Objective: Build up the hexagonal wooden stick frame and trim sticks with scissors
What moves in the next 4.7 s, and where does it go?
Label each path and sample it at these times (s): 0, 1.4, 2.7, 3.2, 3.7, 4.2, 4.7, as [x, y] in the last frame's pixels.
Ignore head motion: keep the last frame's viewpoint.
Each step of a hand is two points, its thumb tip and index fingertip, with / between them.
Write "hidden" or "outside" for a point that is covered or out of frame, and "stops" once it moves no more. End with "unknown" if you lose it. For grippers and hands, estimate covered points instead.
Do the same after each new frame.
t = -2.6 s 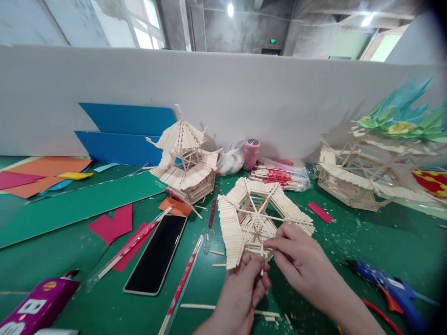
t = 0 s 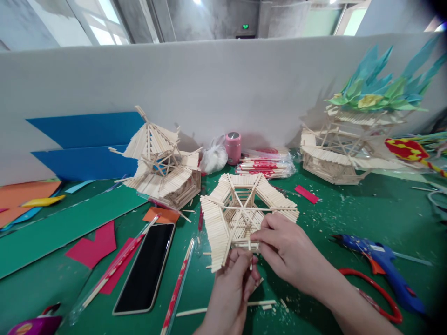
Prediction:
scissors with red and yellow handles: [356, 292] [356, 292] [356, 292] [356, 292] [356, 292] [356, 292] [341, 259]
left hand: [249, 249]/[255, 266] [249, 250]/[254, 267] [242, 270]/[258, 285] unknown
right hand: [264, 243]/[254, 251] [264, 243]/[253, 250] [282, 235]/[274, 221] [361, 320]/outside outside/[304, 309] [361, 318]/[350, 289] [357, 277]/[346, 261]

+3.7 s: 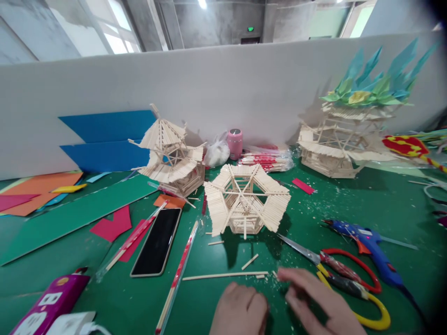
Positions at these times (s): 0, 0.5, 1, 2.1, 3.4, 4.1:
scissors with red and yellow handles: [330, 267] [330, 267] [326, 234] [320, 229] stops
short wooden stick: [249, 262] [249, 262] [249, 262] [249, 261] [253, 245] [253, 239]
long wooden stick: [225, 275] [225, 275] [225, 274] [217, 263] [201, 250] [201, 250]
left hand: [257, 306]/[261, 312] [219, 291]/[224, 286] [228, 273]/[234, 273] [220, 265]/[227, 267] [252, 250]/[258, 265] [252, 248]/[256, 263]
right hand: [299, 291]/[287, 269] [342, 287]/[334, 264] [342, 254]/[333, 242] [266, 262]/[256, 255] [252, 244]/[251, 254] [252, 239]/[255, 251]

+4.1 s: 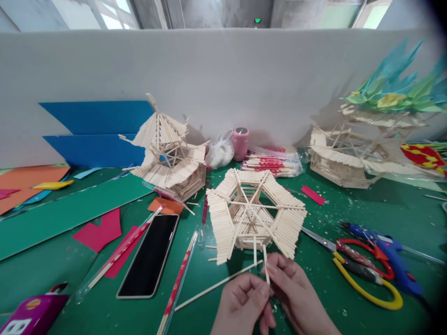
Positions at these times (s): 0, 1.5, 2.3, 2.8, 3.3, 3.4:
short wooden stick: [266, 264] [261, 256] [259, 255] stops
left hand: [267, 281]/[270, 298] [250, 266]/[255, 275] [251, 268]/[256, 281] [260, 269]/[263, 278] stops
right hand: [266, 266]/[268, 280] [261, 255]/[266, 266] [258, 253]/[263, 265] stops

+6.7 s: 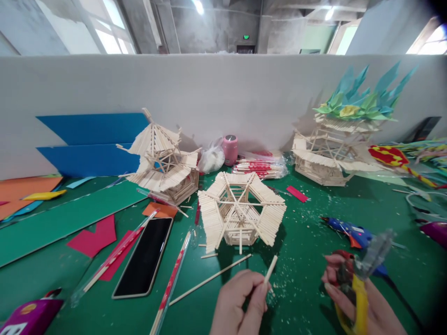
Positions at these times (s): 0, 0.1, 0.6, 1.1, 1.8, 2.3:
scissors with red and yellow handles: [358, 277] [353, 283] [334, 283] [312, 283] [307, 272] [291, 279]
short wooden stick: [270, 271] [270, 269] [254, 257] [259, 261] [272, 286] [263, 287]
left hand: [267, 285]/[273, 301] [267, 283]/[273, 299] [257, 269]/[261, 280] [260, 274]/[264, 289] [263, 287]/[273, 309] [265, 273]/[268, 290]

